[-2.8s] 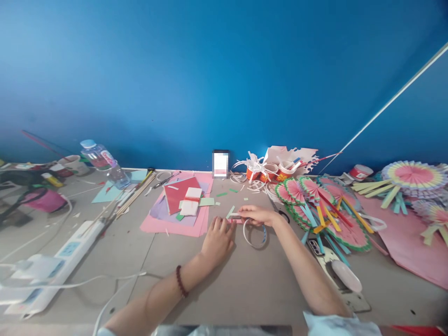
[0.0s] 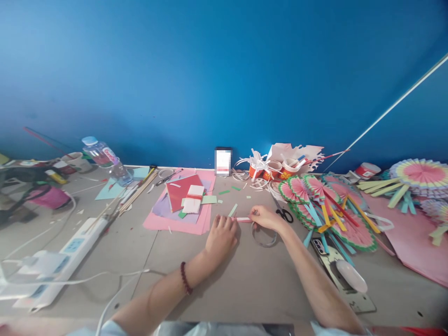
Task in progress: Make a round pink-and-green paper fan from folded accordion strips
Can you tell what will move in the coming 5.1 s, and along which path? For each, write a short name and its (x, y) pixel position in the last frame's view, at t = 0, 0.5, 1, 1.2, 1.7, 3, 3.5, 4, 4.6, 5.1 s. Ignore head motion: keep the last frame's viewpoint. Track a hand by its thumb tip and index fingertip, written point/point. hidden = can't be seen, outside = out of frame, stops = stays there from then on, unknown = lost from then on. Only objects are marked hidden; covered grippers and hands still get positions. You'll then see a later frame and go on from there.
pink-and-green pleated paper fan: (237, 219) (237, 219) (237, 220) (237, 219) (237, 219) (234, 218) (234, 214) (226, 212) stops
thin roll of double-sided tape: (265, 234) (266, 235) (267, 236) (268, 237) (268, 236) (272, 229) (274, 220) (254, 205) stops
left hand: (232, 234)/(236, 219) (232, 233)/(237, 219) (232, 234)/(237, 219) (232, 234)/(237, 219) (232, 231)/(236, 220) (247, 219)/(250, 218) (247, 218)/(253, 215) (240, 210)/(244, 203) (241, 210)/(242, 204) (242, 209)/(243, 209)
right hand: (250, 216)/(250, 218) (251, 218)/(251, 219) (252, 218)/(252, 218) (253, 219)/(252, 218) (256, 219)/(255, 220) (258, 214)/(259, 217) (261, 212)/(263, 214) (253, 210)/(252, 211) (249, 210)/(247, 210) (246, 211)/(244, 209)

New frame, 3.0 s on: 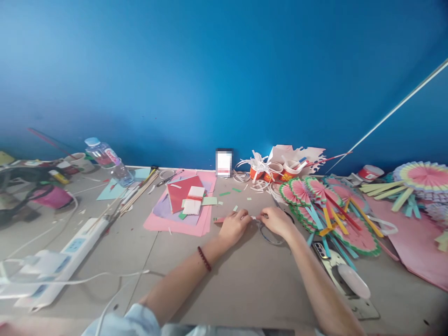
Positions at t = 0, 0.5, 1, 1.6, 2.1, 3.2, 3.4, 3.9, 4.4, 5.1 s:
pink-and-green pleated paper fan: (234, 220) (234, 216) (226, 214) (224, 214) (224, 214) (227, 219) (227, 217) (226, 216) (227, 213) (246, 209)
thin roll of double-sided tape: (272, 231) (274, 223) (254, 207) (250, 205) (253, 206) (252, 198) stops
left hand: (247, 221)/(251, 220) (247, 220)/(253, 218) (240, 212)/(244, 205) (241, 212)/(243, 206) (242, 211)/(243, 211) (248, 216)/(250, 216) (249, 215)/(250, 214) (241, 210)/(245, 206) (240, 208)/(241, 200) (246, 210)/(250, 215)
right hand: (258, 216)/(260, 220) (261, 215)/(263, 216) (254, 213)/(252, 213) (249, 212)/(248, 212) (246, 213)/(245, 211) (252, 204)/(249, 204) (256, 201)/(253, 201) (251, 205)/(249, 206) (245, 208)/(243, 203) (258, 197)/(259, 195)

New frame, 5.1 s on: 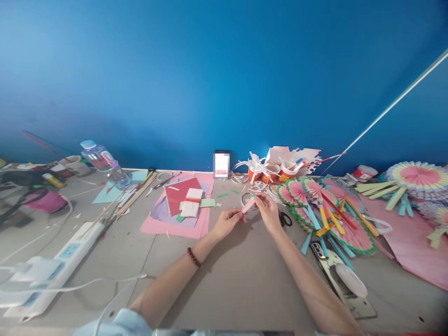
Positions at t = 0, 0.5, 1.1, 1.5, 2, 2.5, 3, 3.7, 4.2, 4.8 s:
pink-and-green pleated paper fan: (244, 210) (239, 203) (237, 207) stops
right hand: (256, 198)/(256, 196) (244, 209)/(238, 206) (242, 212)/(235, 208) stops

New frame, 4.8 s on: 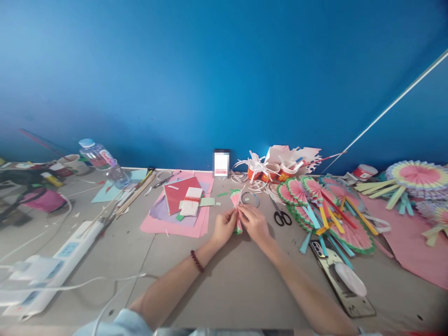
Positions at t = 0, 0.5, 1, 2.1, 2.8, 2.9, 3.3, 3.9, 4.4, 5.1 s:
left hand: (238, 211)/(243, 215) (238, 212)/(244, 216) (238, 211)/(242, 217) (239, 210)/(242, 215) (239, 210)/(242, 214) (239, 211)/(242, 214) (239, 211)/(243, 216) (238, 210)/(241, 212) (237, 208)/(236, 205) (241, 209)/(240, 205)
right hand: (242, 211)/(235, 208) (241, 211)/(238, 213) (243, 211)/(239, 213) (275, 194)/(276, 194) (271, 200)/(264, 196) (269, 199)/(265, 192) (244, 206)/(246, 195) (243, 206)/(249, 191) (247, 207)/(238, 198) (246, 207)/(240, 206)

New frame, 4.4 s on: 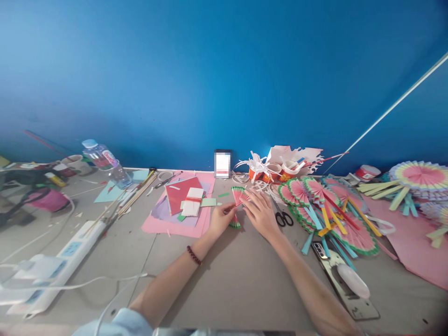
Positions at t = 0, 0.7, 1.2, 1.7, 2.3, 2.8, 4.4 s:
right hand: (248, 207)/(240, 198) (247, 207)/(242, 206) (247, 206)/(246, 202) (244, 209)/(241, 208) (244, 211)/(239, 210) (249, 205)/(247, 206) (252, 204)/(247, 203)

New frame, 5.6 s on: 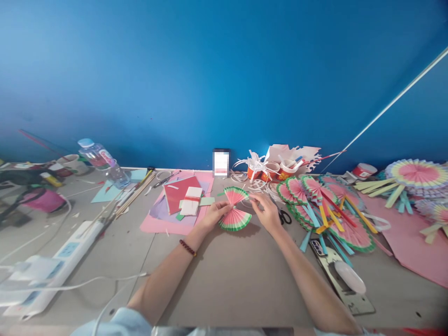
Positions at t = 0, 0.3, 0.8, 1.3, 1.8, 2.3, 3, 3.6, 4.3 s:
pink-and-green pleated paper fan: (234, 208) (235, 208) (232, 203) (227, 200) (227, 201) (227, 201) (229, 203) (231, 205) (232, 205)
left hand: (233, 206)/(233, 210) (234, 206)/(236, 208) (233, 208)/(230, 203) (229, 203)/(227, 198) (229, 203)/(225, 199) (229, 203)/(227, 199) (228, 198)/(224, 206) (232, 203)/(228, 205) unknown
right hand: (254, 201)/(249, 197) (254, 202)/(248, 202) (249, 205)/(245, 205) (241, 209)/(238, 203) (241, 208)/(239, 204) (242, 207)/(239, 205) (248, 204)/(244, 205) stops

